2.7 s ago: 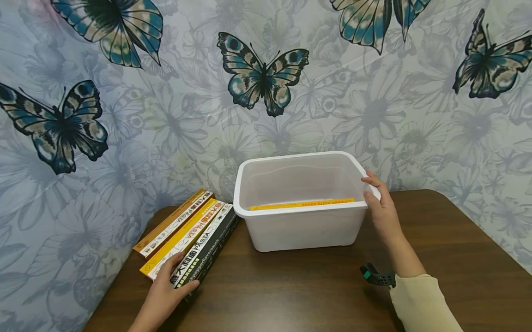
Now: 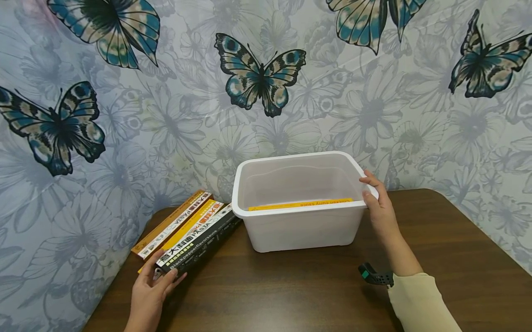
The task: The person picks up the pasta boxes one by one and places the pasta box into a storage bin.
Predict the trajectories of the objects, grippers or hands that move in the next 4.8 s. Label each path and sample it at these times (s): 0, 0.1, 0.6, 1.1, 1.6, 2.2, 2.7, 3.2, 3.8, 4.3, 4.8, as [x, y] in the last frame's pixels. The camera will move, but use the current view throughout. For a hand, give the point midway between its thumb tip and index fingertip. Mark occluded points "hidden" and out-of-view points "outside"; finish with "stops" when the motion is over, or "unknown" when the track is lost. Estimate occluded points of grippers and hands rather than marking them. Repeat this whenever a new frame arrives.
black pasta box: [200, 239] [199, 239] [198, 238] [188, 229] [187, 203] [217, 194] [240, 185] [258, 183] [275, 190] [289, 194] [295, 202]
left hand: [167, 259] [166, 259] [160, 259] [150, 254] [144, 233] [165, 215] [187, 194] [213, 180] [243, 176] [249, 180] [245, 178]

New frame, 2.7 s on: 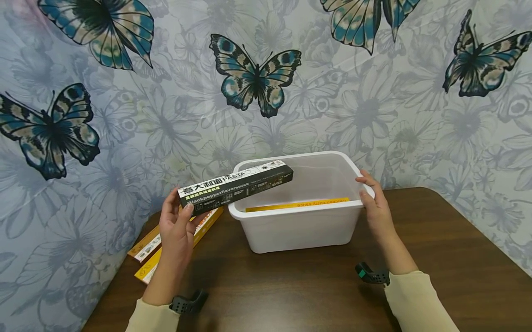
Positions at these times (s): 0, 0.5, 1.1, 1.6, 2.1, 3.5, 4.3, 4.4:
black pasta box: [236, 186] [254, 184] [272, 191] [285, 194] [292, 202] stops
yellow pasta box: [194, 231] [194, 231] [194, 231] [194, 231] [194, 231] [194, 231] [182, 243] [182, 243]
left hand: [183, 195] [210, 181] [240, 177] [245, 180] [241, 179] [220, 207] [177, 236] [175, 239]

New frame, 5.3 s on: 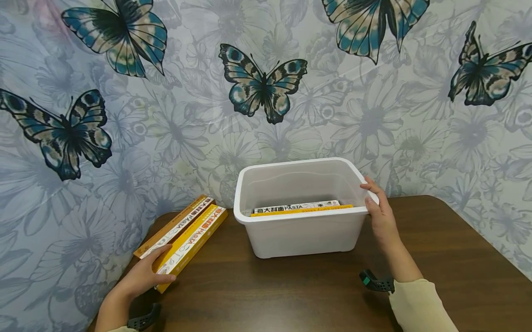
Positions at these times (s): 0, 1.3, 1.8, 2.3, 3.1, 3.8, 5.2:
yellow pasta box: [190, 245] [193, 239] [189, 229] [192, 227] [188, 212] [183, 196] [258, 191]
left hand: [171, 263] [168, 253] [158, 234] [151, 225] [146, 221] [143, 213] [216, 184]

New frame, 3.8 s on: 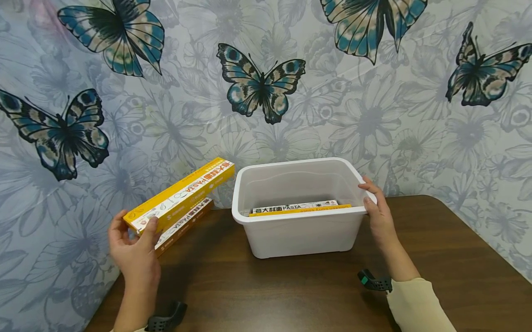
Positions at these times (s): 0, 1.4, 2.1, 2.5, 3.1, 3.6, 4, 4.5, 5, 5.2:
yellow pasta box: [181, 196] [256, 191] [277, 195] [287, 197] [295, 203] stops
left hand: [140, 214] [214, 184] [246, 184] [252, 187] [247, 185] [241, 186] [237, 191] [231, 201] [210, 207] [198, 210]

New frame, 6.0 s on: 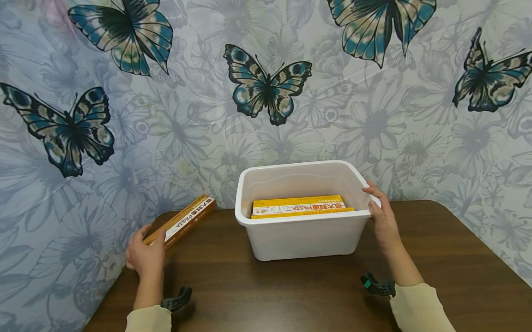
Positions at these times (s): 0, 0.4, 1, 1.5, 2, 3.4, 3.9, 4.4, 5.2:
brown pasta box: [176, 228] [176, 228] [176, 227] [176, 228] [176, 226] [177, 217] [185, 199] [193, 189] [228, 188]
left hand: [153, 229] [147, 238] [147, 247] [142, 251] [143, 247] [143, 234] [146, 218] [149, 211] [177, 204]

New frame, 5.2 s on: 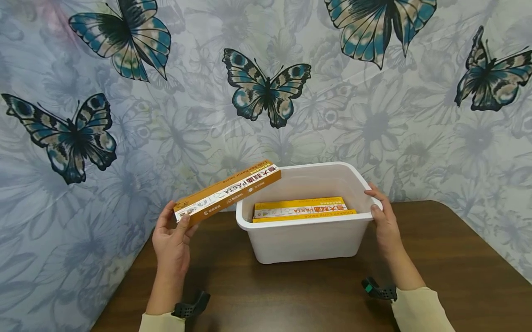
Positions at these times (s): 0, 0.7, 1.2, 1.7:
brown pasta box: [228, 193] [261, 189] [275, 191] [289, 189]
left hand: [178, 208] [214, 186] [235, 178] [250, 177]

